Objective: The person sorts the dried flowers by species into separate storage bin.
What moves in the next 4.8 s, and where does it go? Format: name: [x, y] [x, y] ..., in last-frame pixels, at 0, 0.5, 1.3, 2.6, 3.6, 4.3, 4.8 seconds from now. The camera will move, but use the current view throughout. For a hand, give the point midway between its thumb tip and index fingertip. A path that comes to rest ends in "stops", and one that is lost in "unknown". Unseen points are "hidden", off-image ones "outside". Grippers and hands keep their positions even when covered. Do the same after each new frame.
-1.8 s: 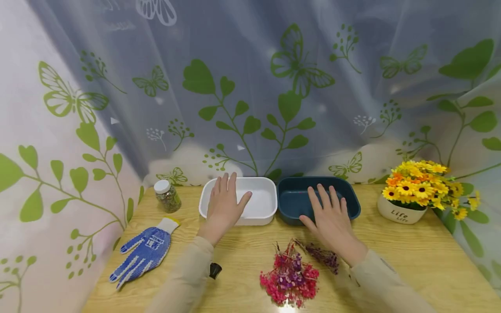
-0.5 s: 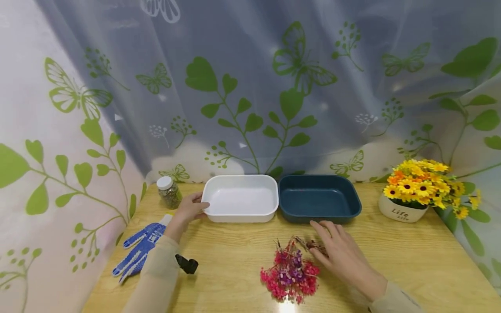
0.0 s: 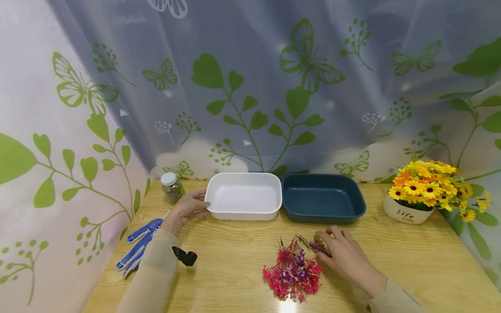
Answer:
purple dried flower sprig: [319, 248] [321, 247] [328, 245] [292, 200] [259, 188] [241, 192] [228, 201]
right hand: [313, 240] [317, 245] [314, 230] [286, 186] [253, 179] [237, 183] [236, 183]

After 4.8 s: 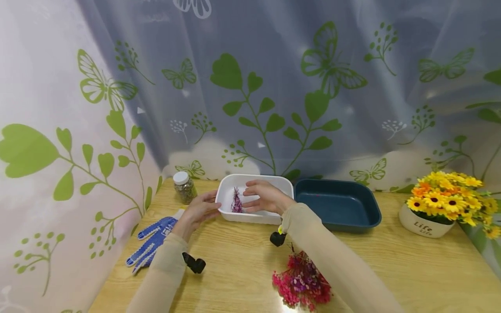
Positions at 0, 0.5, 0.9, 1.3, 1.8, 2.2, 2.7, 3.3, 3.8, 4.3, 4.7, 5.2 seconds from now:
purple dried flower sprig: [303, 280] [303, 280] [303, 280] [303, 280] [303, 280] [303, 280] hidden hidden [305, 261] [312, 250] [313, 251] [314, 256]
right hand: [247, 185] [266, 176] [285, 180] [290, 193] [288, 221] [285, 241] [282, 258] [292, 257] [293, 251] [300, 231] [302, 236] [310, 235]

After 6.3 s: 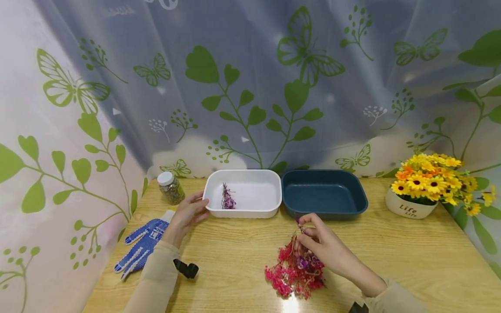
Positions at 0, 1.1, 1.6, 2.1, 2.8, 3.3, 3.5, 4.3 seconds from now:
purple dried flower sprig: [304, 247] [301, 231] [293, 221] [284, 208] [274, 195] [266, 189] [261, 188] [250, 193]
right hand: [295, 225] [293, 209] [287, 200] [281, 190] [272, 184] [263, 178] [258, 178] [249, 184]

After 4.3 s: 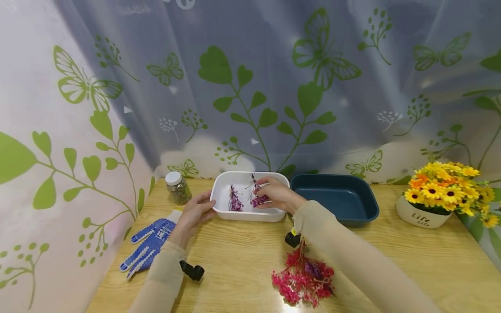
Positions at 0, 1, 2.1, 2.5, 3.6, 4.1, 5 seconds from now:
right hand: [257, 186] [252, 186] [284, 191] [295, 206] [304, 258] [307, 265] [306, 255]

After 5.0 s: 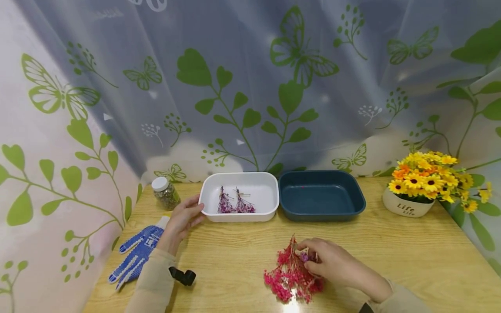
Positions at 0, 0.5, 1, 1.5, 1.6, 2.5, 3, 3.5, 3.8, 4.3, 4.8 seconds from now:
purple dried flower sprig with twine: [308, 258] [312, 251] [313, 247] [310, 246] [310, 243] [308, 236] [302, 225] [296, 215] [286, 203] [271, 191] [264, 185]
right hand: [297, 253] [298, 245] [301, 234] [307, 232] [305, 230] [305, 226] [296, 216] [293, 206] [280, 194] [266, 181] [261, 174]

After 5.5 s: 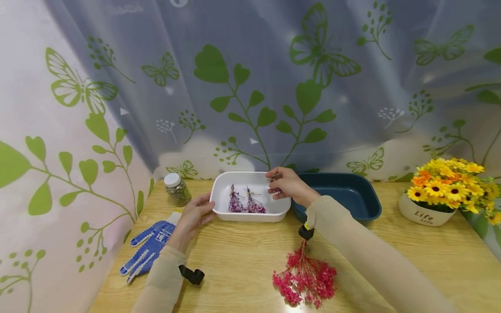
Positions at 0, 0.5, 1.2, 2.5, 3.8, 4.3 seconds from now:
purple dried flower sprig with twine: [274, 182] [268, 205] [268, 205] [268, 205] [268, 205] hidden
left hand: [216, 195] [216, 196] [216, 195] [213, 196] [222, 188] [273, 199]
right hand: [266, 179] [266, 179] [285, 166] [362, 186] [368, 200] [368, 200]

